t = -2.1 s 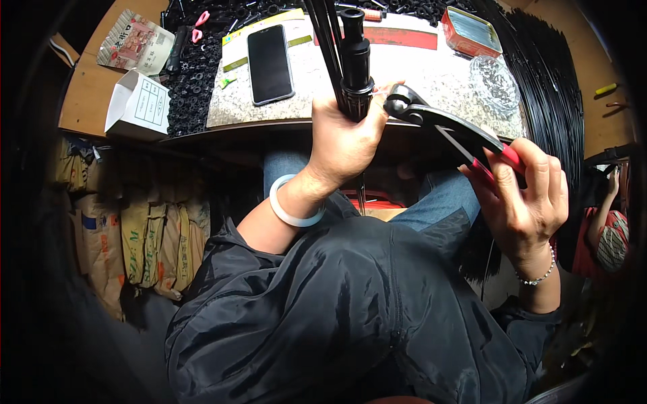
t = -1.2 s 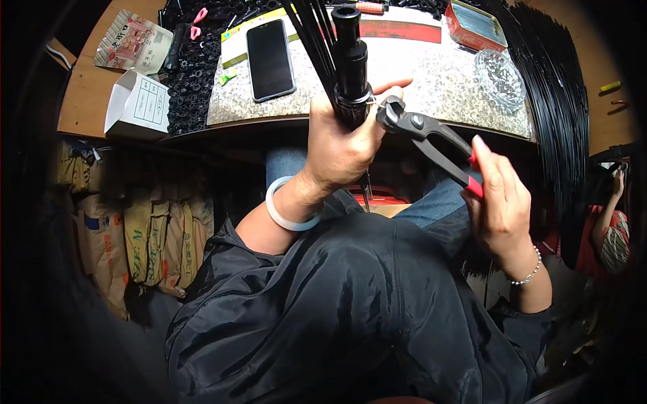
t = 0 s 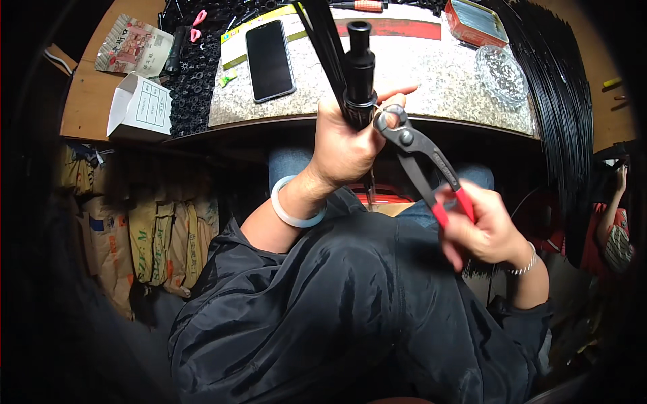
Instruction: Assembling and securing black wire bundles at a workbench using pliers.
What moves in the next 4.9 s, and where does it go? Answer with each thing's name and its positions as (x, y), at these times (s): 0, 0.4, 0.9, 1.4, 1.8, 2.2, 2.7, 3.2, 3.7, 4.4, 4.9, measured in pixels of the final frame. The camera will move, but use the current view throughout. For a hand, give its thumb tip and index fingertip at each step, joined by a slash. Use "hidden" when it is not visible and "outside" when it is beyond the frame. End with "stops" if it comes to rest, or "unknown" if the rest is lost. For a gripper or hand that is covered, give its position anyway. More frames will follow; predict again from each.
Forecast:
red-handled pliers: (426, 169) (422, 149) (432, 158) (495, 66) (511, 61) (422, 210) (411, 221) (426, 219) (435, 155) (441, 152) (454, 145)
bundle of black umbrella ribs: (355, 101) (354, 98) (368, 103) (348, 100) (372, 96) (392, 110) (384, 115) (388, 118) (354, 92) (358, 97) (357, 97)
left hand: (403, 104)/(411, 96) (399, 102)/(408, 90) (406, 105)/(414, 92) (400, 98)/(408, 87) (414, 99)/(424, 87) (424, 120)/(435, 110) (424, 138)/(432, 125) (431, 130)/(435, 107) (399, 88)/(408, 78) (400, 107)/(404, 113) (405, 107)/(415, 103)
right hand: (449, 239)/(437, 203) (443, 202)/(438, 145) (438, 186)/(434, 204) (505, 84)/(516, 86) (524, 81)/(526, 73) (422, 134)/(434, 117) (407, 136)/(421, 119) (408, 132)/(423, 116) (456, 199)/(440, 163) (463, 196)/(454, 188) (469, 184)/(482, 188)

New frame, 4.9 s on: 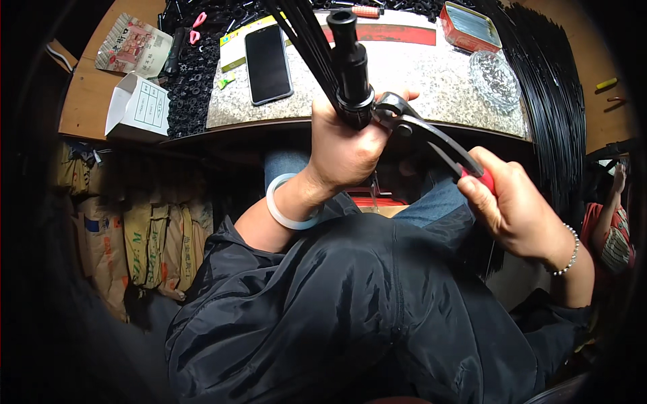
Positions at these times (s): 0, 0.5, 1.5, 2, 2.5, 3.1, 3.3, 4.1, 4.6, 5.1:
red-handled pliers: (443, 144) (441, 98) (438, 86) stops
bundle of black umbrella ribs: (351, 101) (287, 86) (440, 159) (449, 150) (443, 158) (437, 138) (435, 131) (424, 129) stops
round black plastic cap: hidden hidden hidden hidden hidden hidden hidden (464, 37) (466, 40) (459, 56)
left hand: (396, 110)/(406, 106) (317, 46)/(343, 27) (420, 149)/(426, 113) (434, 107)/(446, 97) (227, 84)/(224, 76) (194, 92)/(190, 83) (220, 48)/(217, 31) (444, 22)/(465, 13) (448, 25)/(469, 17) (457, 76)/(466, 36)
right hand: (459, 183)/(472, 187) (462, 127)/(465, 105) (387, 176)/(384, 182) (516, 118)/(471, 83) (530, 137)/(508, 115) (438, 118)/(442, 119) (437, 121)/(436, 123) (426, 119)/(419, 112) stops

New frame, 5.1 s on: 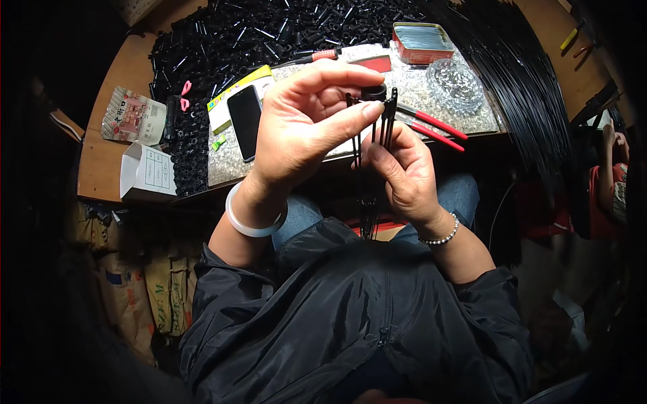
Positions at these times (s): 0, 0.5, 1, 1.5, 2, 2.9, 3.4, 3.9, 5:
red-handled pliers: (419, 121) (419, 121) (419, 121) (419, 121) (419, 121) (419, 121) (401, 116) (408, 134) (388, 180)
bundle of black umbrella ribs: (372, 162) (374, 168) (383, 175) (374, 178) (362, 163) (339, 175) (310, 158) (312, 131) (318, 154)
round black plastic cap: (373, 93) (388, 112) (377, 99) (369, 105) (354, 93) (325, 149) (294, 134) (308, 114) (315, 138)
left hand: (374, 111)/(376, 72) (374, 126)/(387, 96) (377, 123)/(384, 74) (378, 131)/(386, 92) (379, 113)/(381, 42) (353, 130)/(356, 98) (325, 112)/(339, 102) (324, 100)/(340, 90) (339, 118)/(355, 105)
right hand: (373, 149)/(368, 143) (394, 143)/(373, 145) (381, 146)/(387, 147) (376, 149)/(376, 146) (366, 149)/(358, 150) (343, 172)/(365, 131) (428, 136)/(436, 130) (437, 167)/(440, 139) (426, 223)/(409, 181)

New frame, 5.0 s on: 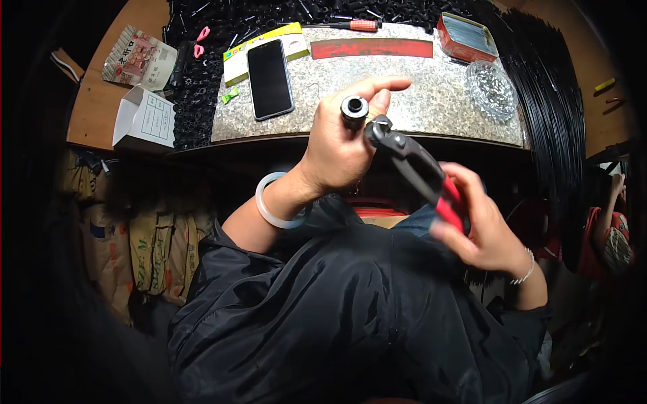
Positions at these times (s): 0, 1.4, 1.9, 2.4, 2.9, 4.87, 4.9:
red-handled pliers: (420, 172) (485, 82) (493, 66) (535, 83) (449, 183) (445, 145) (447, 146)
bundle of black umbrella ribs: (354, 127) (350, 141) (360, 142) (374, 145) (381, 163) (364, 115) (364, 116)
round black plastic cap: (354, 108) (340, 119) (357, 120) (375, 127) (383, 142) (359, 93) (360, 93)
left hand: (388, 93)/(405, 83) (378, 102)/(393, 93) (392, 104)/(408, 96) (410, 114)/(425, 108) (424, 131)/(434, 126) (397, 78)/(413, 68) (396, 78)/(412, 68)
right hand: (449, 225)/(443, 178) (498, 99)/(510, 101) (509, 92)/(511, 87) (497, 86)/(490, 85) (439, 133)/(450, 121) (469, 191)/(462, 178) (469, 190)/(465, 186)

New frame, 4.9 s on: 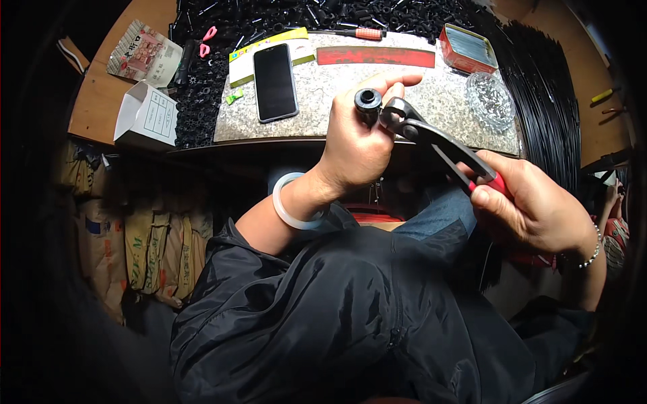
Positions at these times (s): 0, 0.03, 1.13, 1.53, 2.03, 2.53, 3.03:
red-handled pliers: (448, 151) (450, 152) (446, 110) (453, 118) stops
bundle of black umbrella ribs: (371, 121) (371, 122) (375, 131) (367, 86) (227, 203) hidden hidden
round black plastic cap: (368, 100) (368, 100) (386, 81) hidden hidden hidden hidden
left hand: (404, 87)/(419, 78) (403, 87)/(418, 79) (411, 123)/(411, 101) (356, 162)/(351, 151) (238, 260)/(226, 250) (245, 214)/(249, 195) outside
right hand: (470, 195)/(463, 183) (469, 193)/(465, 191) (459, 136)/(468, 116) (445, 154)/(444, 141) (419, 172)/(414, 167) (387, 187)/(386, 185) (484, 192)/(482, 193)

